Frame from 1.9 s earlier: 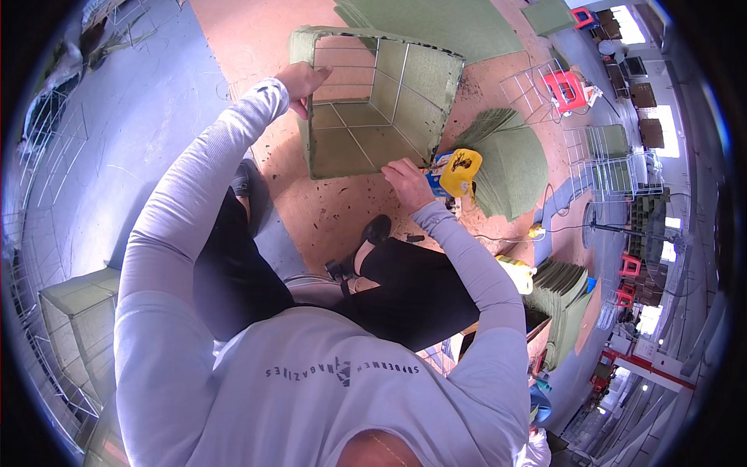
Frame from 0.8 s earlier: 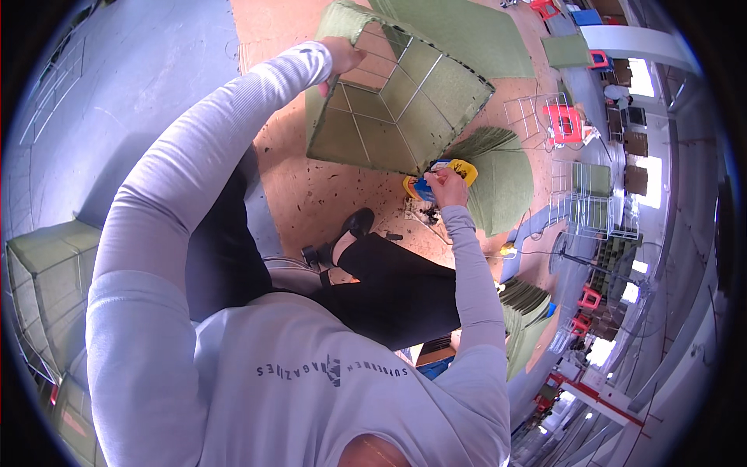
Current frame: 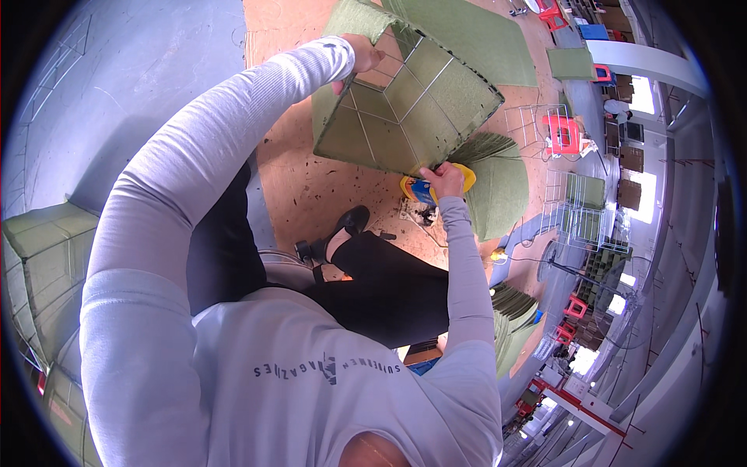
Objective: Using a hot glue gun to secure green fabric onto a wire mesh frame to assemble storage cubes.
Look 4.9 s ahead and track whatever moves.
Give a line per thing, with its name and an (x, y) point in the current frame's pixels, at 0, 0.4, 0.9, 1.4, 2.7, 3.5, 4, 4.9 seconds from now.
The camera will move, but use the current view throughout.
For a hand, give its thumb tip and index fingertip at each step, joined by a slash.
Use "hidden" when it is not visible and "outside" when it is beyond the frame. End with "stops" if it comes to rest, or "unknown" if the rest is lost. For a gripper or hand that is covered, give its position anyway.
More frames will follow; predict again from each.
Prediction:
left hand: (389, 51)/(352, 64) (388, 52)/(353, 62) (396, 56)/(359, 67) (398, 57)/(364, 66) (408, 64)/(369, 72) (410, 76)/(370, 75) (405, 68)/(368, 74) (407, 76)/(374, 80)
right hand: (427, 167)/(438, 176) (431, 163)/(441, 172) (439, 163)/(446, 170) (434, 166)/(443, 175) (457, 150)/(461, 156) (482, 119)/(487, 129) (483, 116)/(492, 124) (496, 108)/(501, 122)

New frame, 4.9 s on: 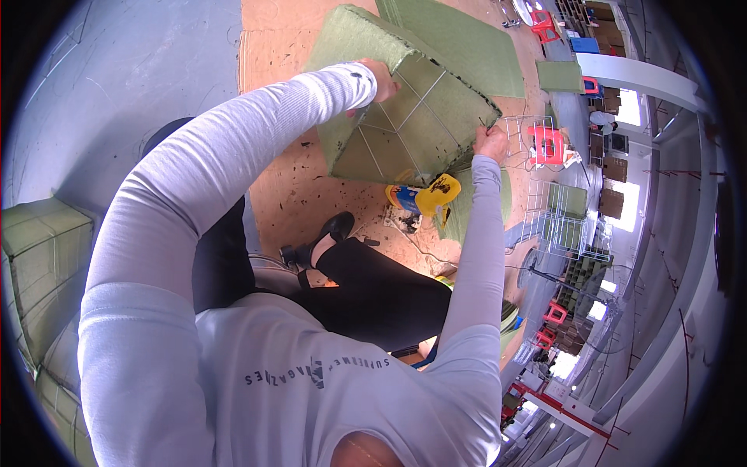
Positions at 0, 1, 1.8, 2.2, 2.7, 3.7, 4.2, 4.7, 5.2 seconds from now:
green fabric-covered wire cube: (402, 98) (403, 98) (397, 97) (401, 98) (404, 100) (393, 98) (400, 101) (407, 124) (361, 90)
left hand: (401, 86)/(367, 88) (408, 95)/(374, 97) (403, 96)/(367, 93) (407, 98)/(370, 96) (407, 98)/(370, 98) (398, 98)/(361, 97) (402, 99)/(363, 97) (379, 102)/(344, 109) (299, 75)/(289, 82)
right hand: (483, 120)/(488, 134) (489, 116)/(498, 127) (487, 117)/(495, 137) (471, 131)/(479, 146) (477, 126)/(483, 142) (481, 124)/(501, 123) (481, 119)/(494, 122) (362, 191)/(374, 189) (376, 151)/(375, 161)

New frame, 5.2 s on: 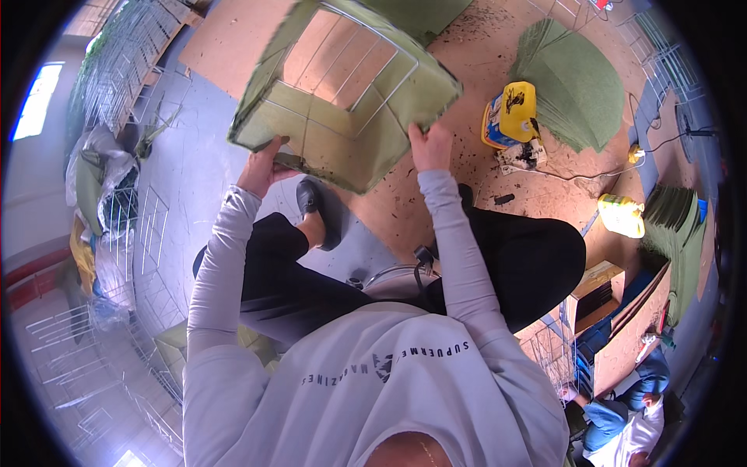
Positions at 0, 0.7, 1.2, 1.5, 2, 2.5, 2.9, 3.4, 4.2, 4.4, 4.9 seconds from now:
green fabric-covered wire cube: (341, 96) (310, 128) (292, 126) (280, 107) (278, 91) (280, 87) (280, 86) (283, 85) (288, 82) (307, 81) (320, 89)
left hand: (282, 136)/(292, 139) (314, 188)/(329, 182) (337, 200)/(330, 188) (328, 172)/(333, 156) (314, 118)/(320, 109) (321, 115)/(328, 106) (323, 115)/(332, 104) (326, 111)/(334, 101) (331, 109)/(341, 99) (330, 108)/(341, 101) (292, 117)/(300, 110)
right hand: (407, 125)/(421, 131) (381, 193)/(373, 182) (369, 179)/(363, 174) (355, 154)/(354, 148) (344, 109)/(338, 103) (354, 106)/(351, 97) (358, 101)/(351, 96) (359, 100)/(360, 93) (369, 91)/(362, 80) (477, 62)/(477, 52) (500, 256)/(497, 265)

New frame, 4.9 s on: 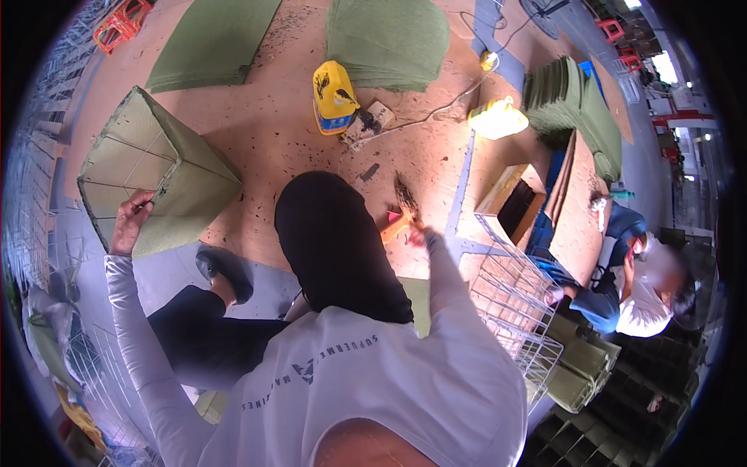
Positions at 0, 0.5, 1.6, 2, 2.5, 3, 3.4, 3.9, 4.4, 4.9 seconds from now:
green fabric-covered wire cube: (158, 173) (132, 187) (140, 178) stops
orange hot glue gun: (404, 215) (430, 178) (218, 150) (228, 139) (201, 152) (201, 155) (227, 125) (201, 131) (210, 141) (205, 123)
left hand: (148, 208)/(152, 199) (163, 189)/(164, 183) (181, 168)/(182, 159) stops
right hand: (404, 220)/(405, 230) (429, 193)/(430, 186) (237, 178)/(233, 159) (251, 173)/(247, 153) (228, 181)/(222, 159) (225, 182)/(223, 161) (254, 161)/(252, 140) (230, 160)/(228, 140) (236, 171)/(234, 151) (231, 161)/(227, 140)

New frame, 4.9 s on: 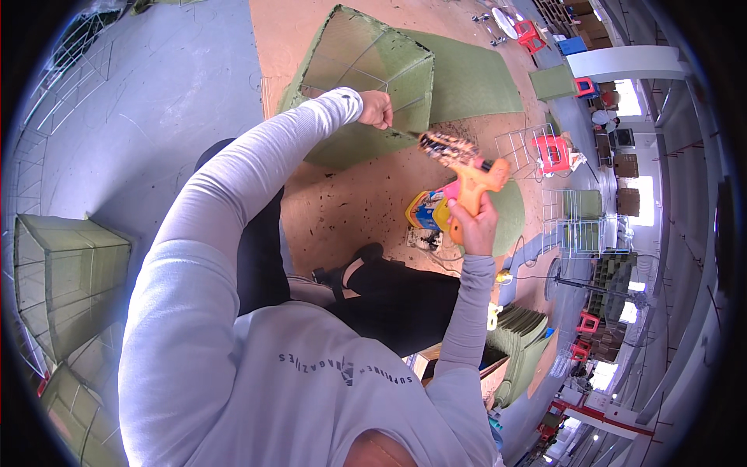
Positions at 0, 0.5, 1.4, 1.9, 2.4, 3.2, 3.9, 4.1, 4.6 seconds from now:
orange hot glue gun: (469, 173) (506, 174) (458, 138) (500, 137) (496, 270) (382, 310) hidden hidden hidden
left hand: (382, 128)/(386, 125) (380, 128)/(384, 125) (373, 144)/(378, 138) (375, 137)/(379, 131) (367, 126)/(368, 123) (348, 74)/(338, 78) (403, 94)/(409, 119) (397, 130)/(415, 141) (428, 208)/(427, 220)
right hand: (450, 201)/(460, 191) (484, 198)/(491, 192) (457, 165)/(460, 157) (501, 166)/(499, 161) (498, 278)/(491, 263) (411, 308)/(399, 307) (461, 122)/(451, 115) (402, 139)/(400, 126) (444, 161)/(441, 157)

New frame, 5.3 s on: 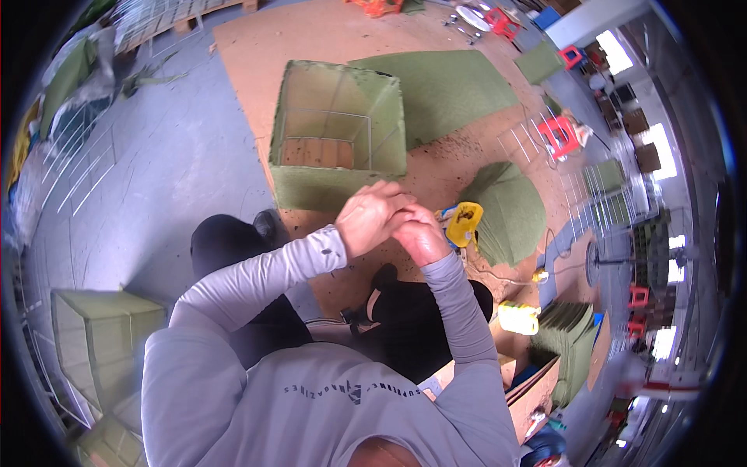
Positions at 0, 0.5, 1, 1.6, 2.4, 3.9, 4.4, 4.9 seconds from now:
left hand: (404, 213)/(410, 198) (336, 265)/(335, 253) (341, 266)/(339, 263) (352, 265)/(348, 261) (354, 270)/(351, 265) (361, 270)/(362, 265) stops
right hand: (398, 219)/(389, 203) (506, 240)/(501, 243) (462, 238)/(461, 242) (469, 175)/(466, 175) (468, 177)/(469, 175) (383, 170)/(389, 166) (373, 183)/(371, 165) (368, 183)/(369, 167)

